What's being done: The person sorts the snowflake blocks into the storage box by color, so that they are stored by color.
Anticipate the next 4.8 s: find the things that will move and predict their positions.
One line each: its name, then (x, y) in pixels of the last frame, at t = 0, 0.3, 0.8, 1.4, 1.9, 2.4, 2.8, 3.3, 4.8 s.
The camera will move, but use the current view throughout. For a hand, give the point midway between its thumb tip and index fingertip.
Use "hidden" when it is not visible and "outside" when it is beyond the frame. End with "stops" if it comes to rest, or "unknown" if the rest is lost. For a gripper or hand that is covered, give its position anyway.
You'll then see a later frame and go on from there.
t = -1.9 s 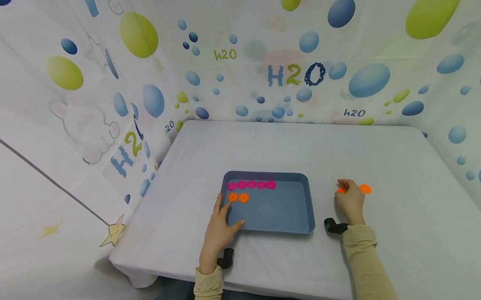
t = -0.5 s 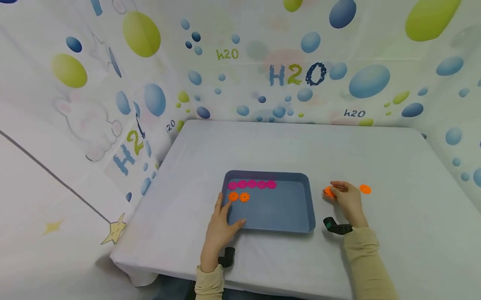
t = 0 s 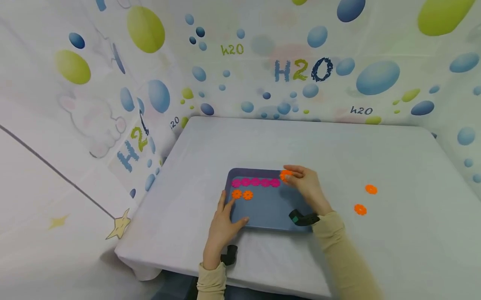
orange snowflake block: (286, 175) (261, 189) (260, 189) (264, 195) (260, 197) (261, 190) stops
right hand: (280, 171) (252, 184) (253, 186) (254, 190) (253, 194) (260, 193) (296, 168) (370, 182) (365, 188)

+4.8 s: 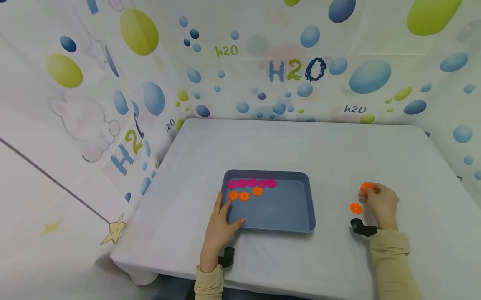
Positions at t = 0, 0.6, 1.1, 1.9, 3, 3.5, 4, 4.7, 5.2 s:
orange snowflake block: (368, 187) (317, 165) (264, 181) (268, 191) (262, 197) (262, 201) stops
right hand: (361, 186) (310, 164) (260, 183) (264, 199) (258, 192) (255, 190) (259, 192) (350, 192) (349, 202)

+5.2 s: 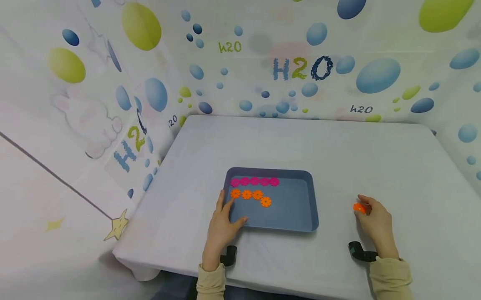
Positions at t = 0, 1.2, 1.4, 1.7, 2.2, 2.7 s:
orange snowflake block: (359, 208) (341, 198) (327, 189) (296, 184) (275, 196) (277, 203)
right hand: (352, 204) (335, 193) (321, 185) (291, 181) (270, 193) (272, 199)

